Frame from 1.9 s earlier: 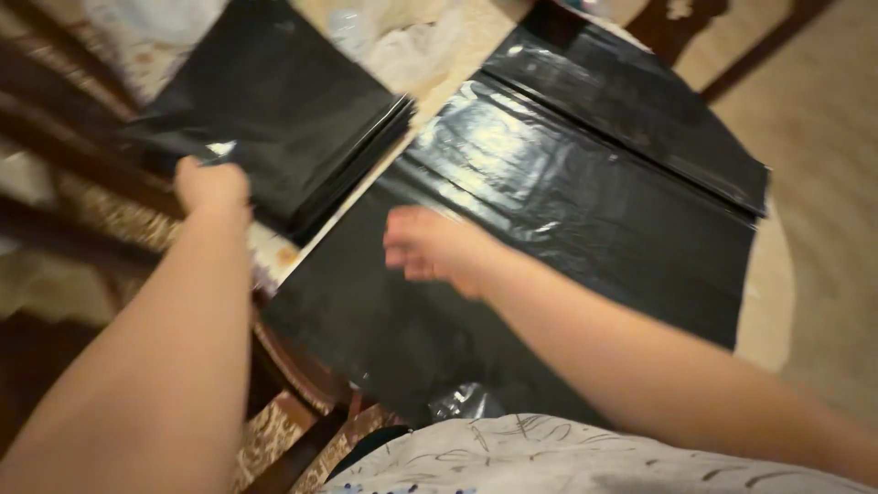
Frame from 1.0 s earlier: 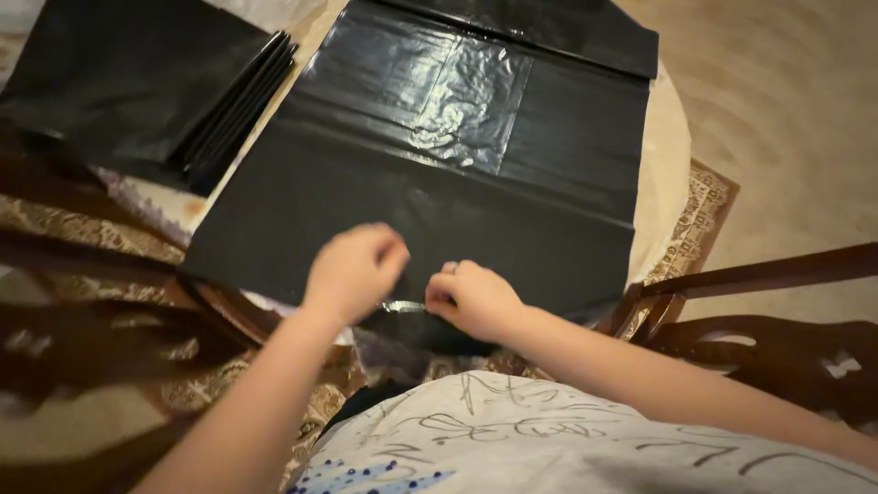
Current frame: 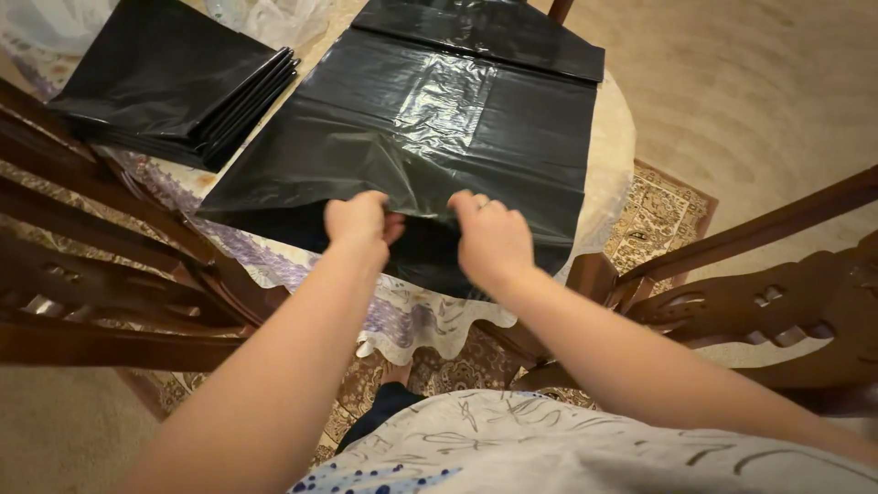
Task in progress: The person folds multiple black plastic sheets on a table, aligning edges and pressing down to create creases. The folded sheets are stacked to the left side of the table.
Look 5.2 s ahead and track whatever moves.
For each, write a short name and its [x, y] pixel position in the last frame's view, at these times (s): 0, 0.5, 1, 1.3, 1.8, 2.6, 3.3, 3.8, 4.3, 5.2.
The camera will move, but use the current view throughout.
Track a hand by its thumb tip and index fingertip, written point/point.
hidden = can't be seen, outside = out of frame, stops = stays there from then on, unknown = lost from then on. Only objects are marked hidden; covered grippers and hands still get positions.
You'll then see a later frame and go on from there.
black plastic sheet: [432, 137] [423, 129] [428, 141] [431, 155] [424, 160] [432, 144] [425, 161] [457, 150] [449, 128] [416, 143]
left hand: [377, 196]/[377, 197] [307, 92]/[310, 107] [426, 154]/[429, 134] [414, 162]/[422, 137] [441, 174]/[440, 166] [426, 242]/[421, 248] [429, 169]/[429, 174] [447, 31]/[455, 33] unknown
right hand: [466, 231]/[452, 203] [537, 145]/[533, 135] [598, 24]/[607, 23] [521, 106]/[523, 99] [485, 182]/[489, 181] [480, 262]/[480, 261] [450, 225]/[460, 188] [447, 217]/[463, 174] [448, 214]/[462, 170] [455, 229]/[451, 193]

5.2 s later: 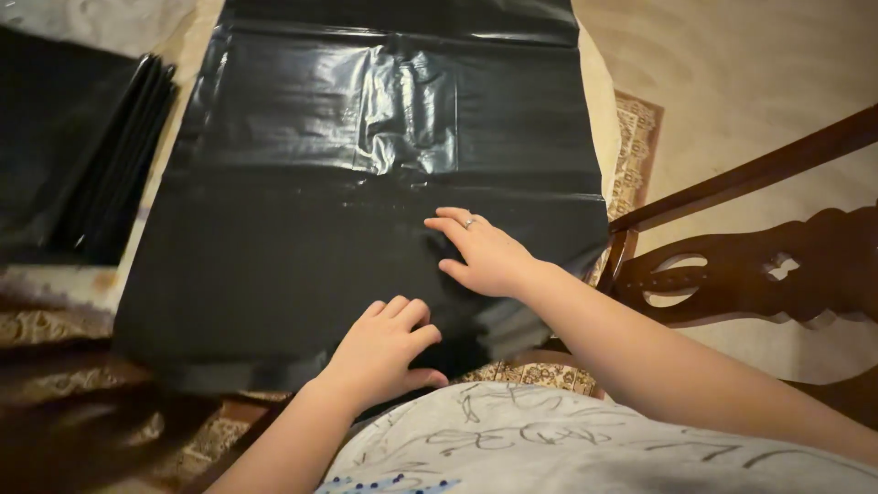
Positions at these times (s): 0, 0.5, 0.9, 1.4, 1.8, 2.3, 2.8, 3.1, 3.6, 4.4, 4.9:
black plastic sheet: [377, 178] [404, 183] [420, 195] [434, 191] [423, 212] [429, 114] [424, 119] [418, 124] [397, 118] [413, 138] [455, 151]
left hand: [438, 383]/[434, 340] [427, 389]/[449, 334] [402, 385]/[427, 342] [367, 284]/[371, 256] [190, 340]/[232, 310] outside [389, 119]/[384, 71] [467, 258]/[458, 213] [469, 238]/[477, 217] [466, 247]/[471, 244] [433, 240]/[451, 213]
right hand: [445, 269]/[430, 225] [458, 365]/[451, 329] [476, 361]/[457, 321] [479, 289]/[470, 263] [576, 269]/[561, 239] [599, 19]/outside [447, 232]/[452, 178] [490, 272]/[478, 224] [619, 210]/[613, 219] [636, 236]/[595, 234] [573, 179]/[549, 189]

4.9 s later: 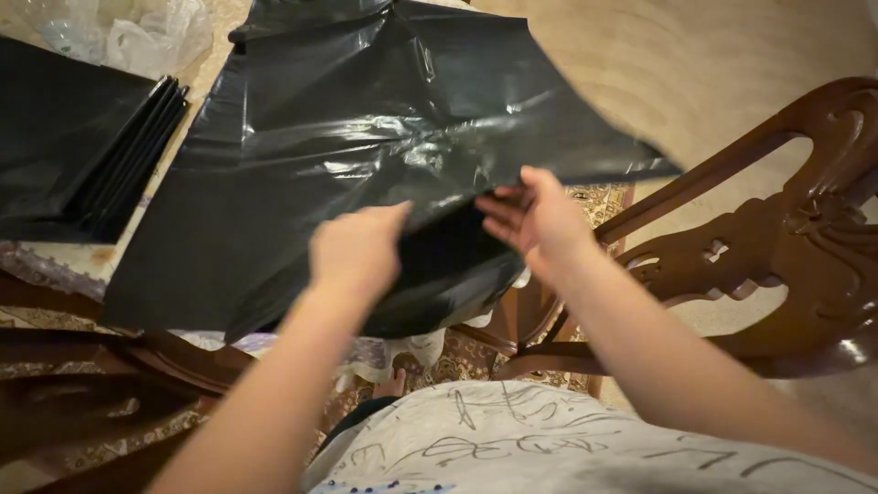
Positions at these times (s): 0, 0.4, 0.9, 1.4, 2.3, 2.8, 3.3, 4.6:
black plastic sheet: [412, 151] [374, 255] [379, 264] [355, 191] [363, 204] [398, 264] [404, 143] [370, 173]
left hand: [391, 229]/[409, 207] [302, 309]/[316, 298] [296, 283]/[304, 263] [315, 103]/[293, 64] [410, 281]/[421, 247] [362, 275]/[378, 272] outside [394, 277]/[382, 229]
right hand: [520, 176]/[501, 186] [504, 261]/[496, 317] [496, 202]/[456, 243] [430, 179]/[424, 162] [478, 244]/[471, 238] [462, 261]/[452, 251] outside [403, 249]/[403, 240]

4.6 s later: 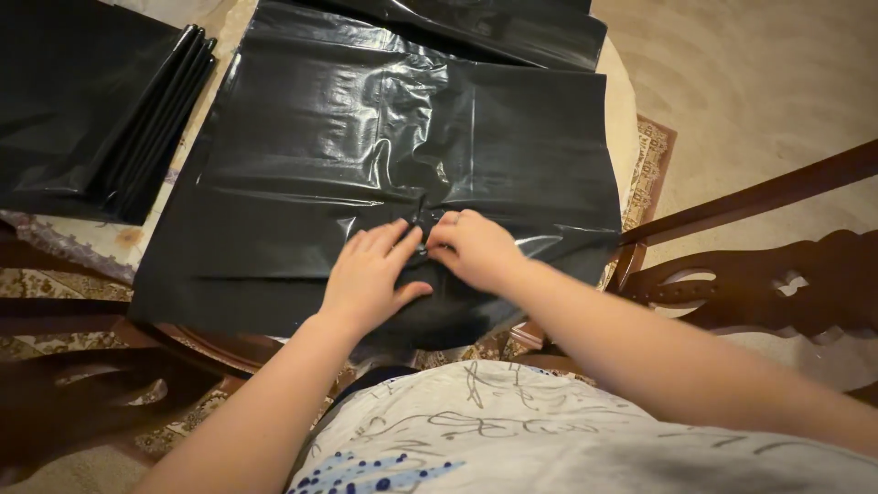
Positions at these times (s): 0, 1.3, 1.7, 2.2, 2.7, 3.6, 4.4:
black plastic sheet: [405, 172] [404, 158] [401, 157] [404, 161] [532, 128] [517, 133] [441, 182]
left hand: [420, 286]/[413, 233] [430, 232]/[415, 192] [262, 204]/[213, 184] [295, 185]/[308, 190] [545, 201]/[569, 137] [565, 142]/[540, 123] [344, 146]/[330, 156]
right hand: [432, 257]/[431, 246] [457, 247]/[467, 200] [453, 257]/[463, 205] [445, 243]/[445, 231] [425, 284]/[428, 252] [519, 221]/[518, 228] [533, 196]/[524, 203]

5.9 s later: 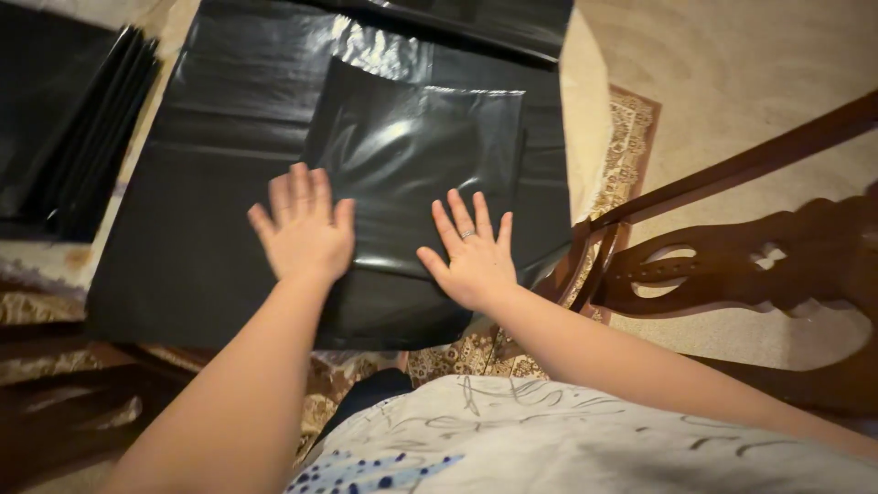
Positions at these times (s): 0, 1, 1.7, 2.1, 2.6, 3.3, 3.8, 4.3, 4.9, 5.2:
black plastic sheet: [412, 172] [347, 207] outside outside outside stops
black plastic sheet: [240, 165] [240, 165] [240, 165] [372, 182] [359, 192] [371, 184] [340, 242] [365, 162] [363, 178] [362, 171]
left hand: [347, 200]/[314, 167] [313, 249]/[297, 227] outside outside [133, 318]/[174, 324] [185, 308]/[186, 314] outside [380, 230]/[368, 178] [420, 237]/[422, 190] [424, 193]/[420, 184]
right hand: [422, 252]/[439, 201] [451, 170]/[458, 160] [151, 255]/[132, 239] [328, 393]/[317, 354] [306, 317]/[310, 308] [451, 299]/[427, 281] [482, 354]/[439, 328] outside [488, 224]/[484, 202] [501, 179]/[496, 175]

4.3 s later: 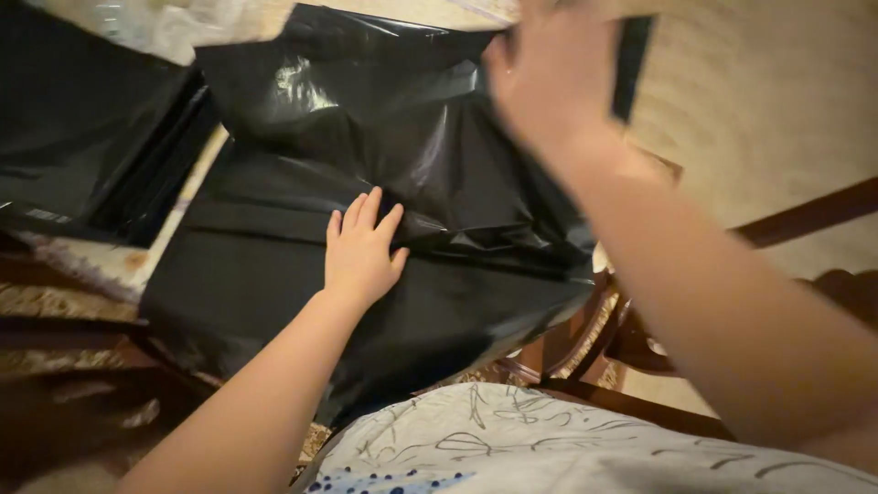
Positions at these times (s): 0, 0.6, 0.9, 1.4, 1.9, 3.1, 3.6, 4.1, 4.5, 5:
black plastic sheet: [391, 192] [387, 206] [388, 200] [395, 173] [406, 221] [402, 189] [382, 189] [373, 193] [381, 189] [393, 192]
left hand: [400, 254]/[394, 207] [437, 263]/[441, 221] [443, 224]/[440, 215] [405, 211]/[414, 211] [412, 348]/[417, 347] [462, 278]/[456, 268] [327, 279]/[335, 267] [407, 270]/[417, 266] [425, 298]/[421, 295] [354, 280]/[345, 258]
right hand: [494, 52]/[514, 14] [500, 255]/[497, 235] [514, 215]/[510, 212] [614, 205]/[559, 211] [602, 153]/[620, 157] [493, 291]/[475, 247] [549, 274]/[550, 234] [561, 234]/[559, 238] [587, 259]/[584, 272] [603, 256]/[617, 229]

